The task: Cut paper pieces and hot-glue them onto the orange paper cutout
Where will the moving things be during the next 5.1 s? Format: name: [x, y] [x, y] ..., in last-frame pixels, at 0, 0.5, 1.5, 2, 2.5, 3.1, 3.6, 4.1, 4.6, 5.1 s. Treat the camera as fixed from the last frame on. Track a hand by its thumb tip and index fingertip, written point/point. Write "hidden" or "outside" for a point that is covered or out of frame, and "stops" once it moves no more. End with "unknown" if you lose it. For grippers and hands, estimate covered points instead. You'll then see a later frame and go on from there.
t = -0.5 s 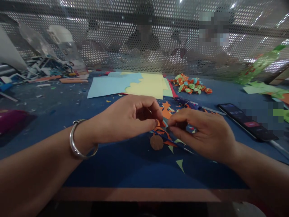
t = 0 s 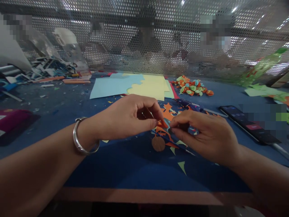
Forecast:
small light-blue paper flower: [165, 124] [165, 123] [165, 126] [164, 129] [163, 130] [165, 130] [171, 120] [172, 115] [172, 115] [170, 114]
small dark scissors: [181, 127] [181, 126] [176, 127] [175, 129] [174, 129] [176, 129] hidden hidden hidden hidden
left hand: [157, 123]/[162, 122] [158, 126]/[160, 126] [160, 129]/[165, 130] [162, 133]/[162, 134] [162, 133]/[160, 138] [157, 134]/[163, 135] [163, 123]/[165, 122] [165, 120]/[168, 122] [165, 122]/[171, 121] [164, 119]/[168, 122]
right hand: [174, 127]/[172, 131] [174, 127]/[172, 131] [172, 129]/[170, 133] [170, 133]/[168, 136] [168, 135]/[167, 137] [171, 134]/[170, 137] [176, 124]/[172, 123] [178, 118]/[173, 118] [178, 119]/[172, 120] [175, 119]/[170, 122]

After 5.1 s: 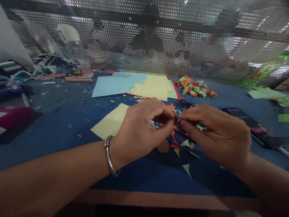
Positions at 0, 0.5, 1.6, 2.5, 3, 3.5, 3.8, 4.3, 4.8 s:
small light-blue paper flower: [177, 116] [177, 116] [177, 115] [174, 113] [171, 114] [171, 110] [172, 111] [173, 114] [172, 117]
left hand: [170, 120]/[175, 123] [170, 121]/[174, 125] [171, 121]/[175, 123] [164, 118]/[170, 118] [162, 118]/[168, 118] [162, 114]/[168, 115] [163, 116]/[169, 116] [163, 118]/[170, 120] [163, 119]/[169, 122]
right hand: [182, 120]/[177, 123] [183, 121]/[176, 124] [181, 121]/[177, 122] [178, 119]/[173, 119] [176, 118]/[171, 117] [178, 117]/[172, 114] [177, 117]/[173, 117] [177, 117]/[172, 119] [176, 119]/[172, 120]

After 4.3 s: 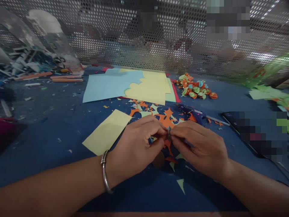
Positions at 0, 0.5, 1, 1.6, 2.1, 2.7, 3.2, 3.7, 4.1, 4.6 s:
small light-blue paper flower: [169, 131] [168, 134] [168, 136] [156, 131] [154, 124] [151, 116] [152, 116] [151, 114] [153, 116] [154, 119]
small dark scissors: hidden hidden hidden [169, 136] [173, 136] [177, 139] stops
dark blue hot glue gun: [192, 113] [192, 113] [192, 113] [192, 113] [192, 113] [192, 113] [194, 106] [206, 104] [204, 112] [201, 118]
left hand: [158, 135]/[166, 140] [159, 137]/[165, 141] [159, 138]/[163, 143] [148, 132]/[150, 135] unknown
right hand: [173, 135]/[168, 138] [172, 136]/[168, 138] [173, 139]/[168, 142] [172, 135]/[168, 132] [175, 140]/[177, 139] [191, 119]/[205, 126] [196, 111]/[201, 113] [205, 109]/[219, 124] [193, 125]/[205, 141] [188, 130]/[201, 144]

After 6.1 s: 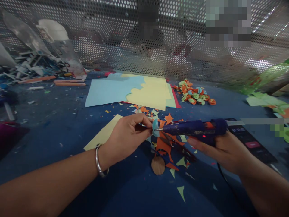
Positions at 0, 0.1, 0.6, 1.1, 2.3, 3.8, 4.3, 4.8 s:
dark blue hot glue gun: [200, 130] [199, 130] [208, 116] [201, 113] [208, 132] [207, 133] [211, 123] [191, 118]
left hand: [151, 131]/[151, 132] [151, 131]/[150, 132] [151, 129]/[149, 128] [157, 132]/[155, 134] [155, 131]/[153, 132] [154, 131]/[152, 134] [151, 127]/[148, 126] [152, 128]/[151, 126]
right hand: [188, 139]/[179, 134] [188, 140]/[178, 134] [193, 130]/[206, 143] [193, 122]/[201, 132] [192, 141]/[185, 141] [196, 141]/[190, 141] [194, 134]/[202, 144] [187, 121]/[196, 130]

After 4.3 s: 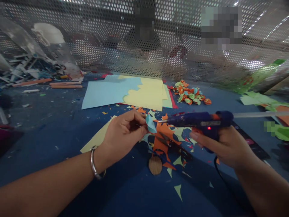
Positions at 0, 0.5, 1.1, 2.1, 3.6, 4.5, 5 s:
small light-blue paper flower: [150, 124] [151, 123] [152, 132] [149, 132] [143, 128] [145, 132] [144, 133]
dark blue hot glue gun: [203, 122] [186, 116] [180, 122] stops
left hand: [147, 127]/[144, 127] [148, 128]/[147, 126] [148, 133]/[147, 133] [144, 134]/[143, 134] [140, 130]/[138, 129] [140, 136]/[140, 134] [140, 134]/[138, 135]
right hand: [189, 133]/[197, 142] [183, 121]/[192, 129] [167, 162]/[168, 161] [172, 154]/[171, 155] [178, 154]/[181, 156] [166, 151]/[163, 150] [156, 149]/[154, 148]

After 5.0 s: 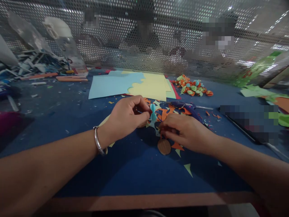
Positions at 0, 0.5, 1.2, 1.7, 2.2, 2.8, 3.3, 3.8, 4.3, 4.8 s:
small light-blue paper flower: [153, 113] [156, 112] [162, 125] [162, 125] [163, 126] [161, 119] [162, 117] [165, 122] [161, 118] [158, 114]
thin blue pen: hidden [173, 130] hidden hidden hidden [180, 132] stops
tiny yellow paper strip: hidden hidden [167, 125] [166, 125] [167, 126] [166, 117] hidden hidden hidden hidden
left hand: [149, 115]/[147, 114] [150, 118]/[149, 116] [160, 126]/[157, 123] [160, 127]/[157, 124] [161, 128]/[158, 125] [159, 123]/[154, 120] [161, 124]/[155, 121] [164, 118]/[159, 114] [157, 117]/[155, 117] [153, 113]/[150, 113]
right hand: [164, 131]/[162, 131] [167, 124]/[165, 127] [173, 127]/[168, 127] [172, 128]/[168, 127] [172, 128]/[167, 128] [175, 121]/[170, 116] [170, 124]/[170, 126] [174, 124]/[173, 127] [182, 115]/[182, 117] [189, 116]/[199, 116]

